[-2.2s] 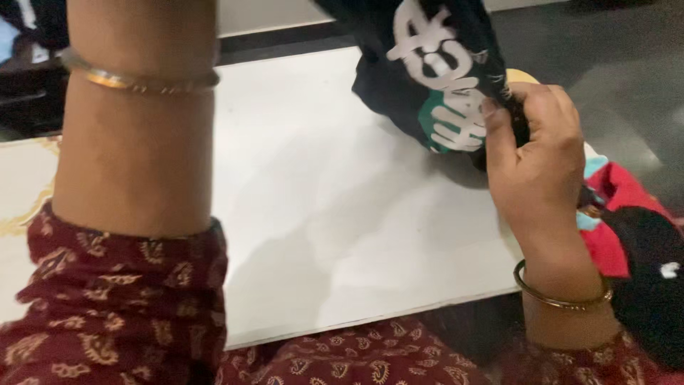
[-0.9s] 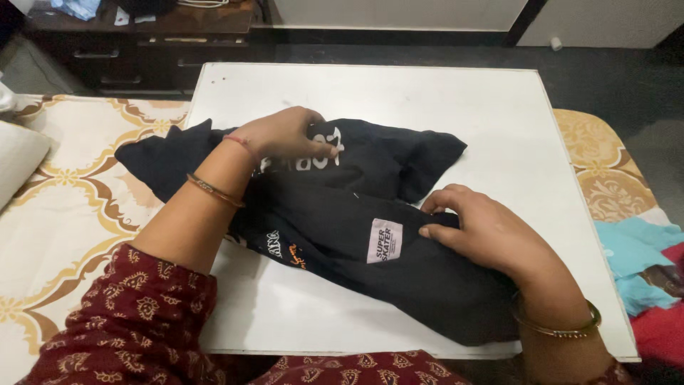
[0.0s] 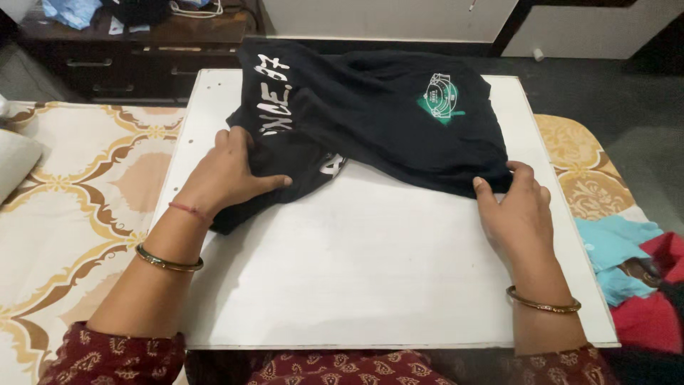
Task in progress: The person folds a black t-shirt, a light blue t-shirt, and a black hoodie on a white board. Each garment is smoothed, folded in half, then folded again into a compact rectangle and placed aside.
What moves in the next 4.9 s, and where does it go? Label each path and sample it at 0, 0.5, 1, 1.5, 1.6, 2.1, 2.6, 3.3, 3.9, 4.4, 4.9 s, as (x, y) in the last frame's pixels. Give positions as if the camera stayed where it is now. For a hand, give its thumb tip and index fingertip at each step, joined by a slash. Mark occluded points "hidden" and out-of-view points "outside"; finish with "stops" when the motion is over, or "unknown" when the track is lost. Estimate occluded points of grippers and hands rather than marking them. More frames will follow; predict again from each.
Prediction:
black printed t-shirt: (358, 118) (370, 163) (356, 168) (367, 180) (367, 190) (373, 226) (378, 215) (359, 217) (357, 218) (353, 215) (356, 211)
left hand: (285, 183)/(247, 145) (220, 181)/(203, 157) (250, 134)/(244, 113) (280, 152)/(271, 123) (299, 197)/(289, 194) (360, 123)/(358, 117) (331, 110)/(323, 103) (257, 104)/(224, 87) (317, 98)/(314, 86) (303, 115)/(313, 115) (278, 115)/(286, 107)
right hand: (476, 181)/(513, 165) (602, 180)/(622, 151) (418, 218)/(435, 188) (430, 252)/(449, 218) (431, 251)/(457, 229) (504, 139)/(523, 132) (593, 94)/(596, 95) (492, 131)/(521, 108) (486, 141)/(496, 126) (480, 135)/(483, 122) (515, 108)/(517, 99)

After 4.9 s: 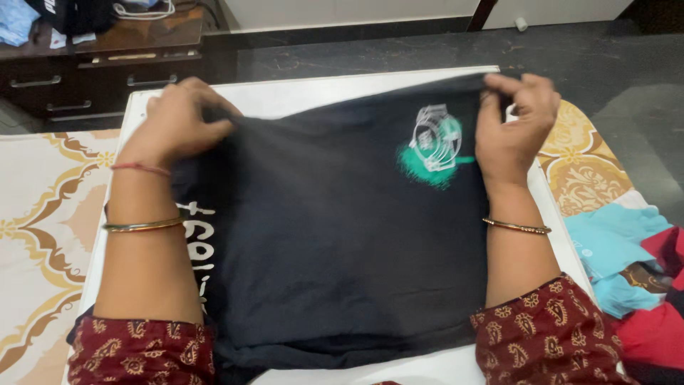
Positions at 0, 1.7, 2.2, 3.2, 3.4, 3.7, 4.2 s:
black printed t-shirt: (326, 225) (334, 158) (314, 149) (311, 165) (317, 182) (320, 198) (320, 191)
right hand: (486, 95)/(488, 85) (432, 118)/(494, 33) (388, 207)/(417, 156) (457, 234)/(444, 221) (456, 267)/(446, 238) (315, 249)/(311, 237) (304, 252)/(306, 239)

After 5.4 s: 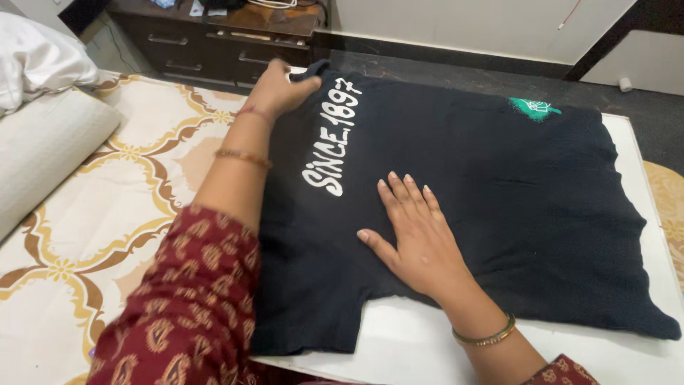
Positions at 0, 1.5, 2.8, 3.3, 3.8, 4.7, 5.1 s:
black printed t-shirt: (433, 176) (433, 148) (435, 151) (446, 149) (431, 152) (434, 157) (443, 183)
left hand: (312, 86)/(284, 72) (455, 203)/(450, 149) (458, 228)/(442, 187) (362, 269)/(367, 256) (477, 273)/(475, 261) (543, 329)/(568, 248) (505, 286)/(508, 220)
right hand: (363, 234)/(386, 183) (449, 189)/(476, 153) (571, 193)/(622, 177) (518, 201)/(549, 172) (622, 248)/(647, 247) (649, 285)/(682, 287) (492, 210)/(512, 177)

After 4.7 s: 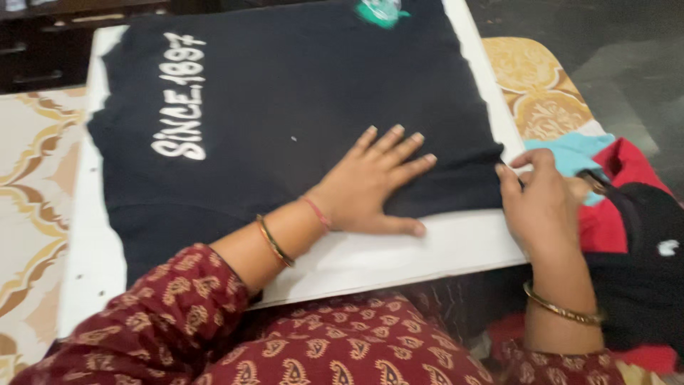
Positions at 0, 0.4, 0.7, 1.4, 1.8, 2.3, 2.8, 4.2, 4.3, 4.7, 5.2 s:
black printed t-shirt: (294, 107) (311, 131) (313, 130) (311, 129) (315, 142) (320, 149) (325, 150) (295, 128) (301, 127) (306, 123) (300, 124)
left hand: (421, 235)/(428, 158) (387, 209)/(377, 149) (251, 163)/(204, 114) (316, 171)/(318, 159) (260, 129)/(253, 128) (148, 53)/(110, 23) (155, 36)/(137, 40) (282, 190)/(246, 143) (282, 192)/(245, 144) (284, 185)/(246, 138) (299, 263)/(282, 193)
right hand: (500, 169)/(522, 162) (362, 144)/(374, 107) (423, 137)/(449, 107) (323, 188)/(351, 128) (317, 191)/(345, 129) (253, 166)/(274, 105) (252, 166)/(275, 105) (329, 182)/(346, 138) (385, 176)/(410, 136) (375, 181)/(408, 130) (397, 238)/(392, 187)

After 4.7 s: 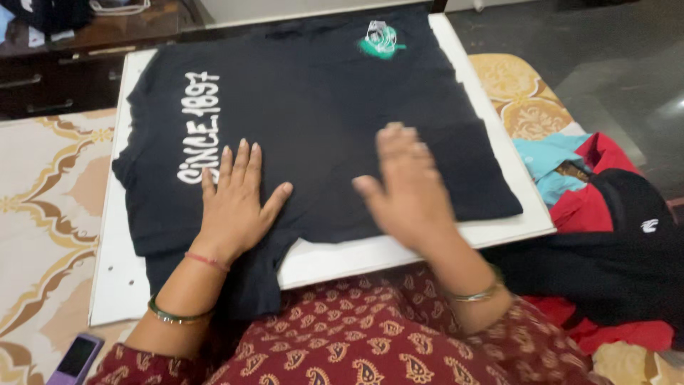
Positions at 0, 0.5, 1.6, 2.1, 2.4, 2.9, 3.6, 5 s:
black printed t-shirt: (305, 134) (299, 134) (300, 143) (308, 138) (301, 137) (292, 155) (295, 159) (308, 161)
left hand: (286, 191)/(250, 150) (301, 260)/(283, 197) (213, 131)/(219, 105) (150, 197)/(128, 205) (142, 172)/(116, 172) (182, 198)/(142, 174) (387, 206)/(367, 148) (296, 10)/(292, 13)
right hand: (368, 183)/(397, 137) (392, 236)/(385, 189) (453, 155)/(460, 132) (458, 149)/(488, 144) (464, 153)/(491, 141) (437, 158)/(455, 143) (385, 212)/(415, 135) (379, 218)/(415, 137)

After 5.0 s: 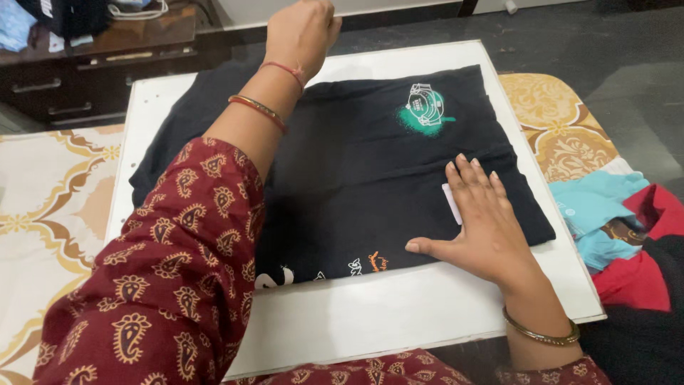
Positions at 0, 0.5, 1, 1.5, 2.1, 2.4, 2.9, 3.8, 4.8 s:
black printed t-shirt: (337, 182) (348, 186) (329, 189) (323, 191) (316, 180) (321, 176) (338, 191) (322, 190) (327, 197)
left hand: (331, 20)/(327, 23) (324, 201)/(312, 156) (130, 241)/(112, 227) (147, 303)/(132, 301) (368, 239)/(358, 183) (375, 247)/(360, 185) (214, 202)/(238, 212) (183, 221)/(161, 193) (347, 170)/(332, 113)
right hand: (411, 249)/(455, 163) (320, 242)/(321, 188) (282, 266)/(289, 199) (278, 267)/(284, 200) (401, 202)/(411, 166) (460, 171)/(504, 140) (275, 191)/(296, 155) (287, 236)/(271, 220) (382, 134)/(393, 100)

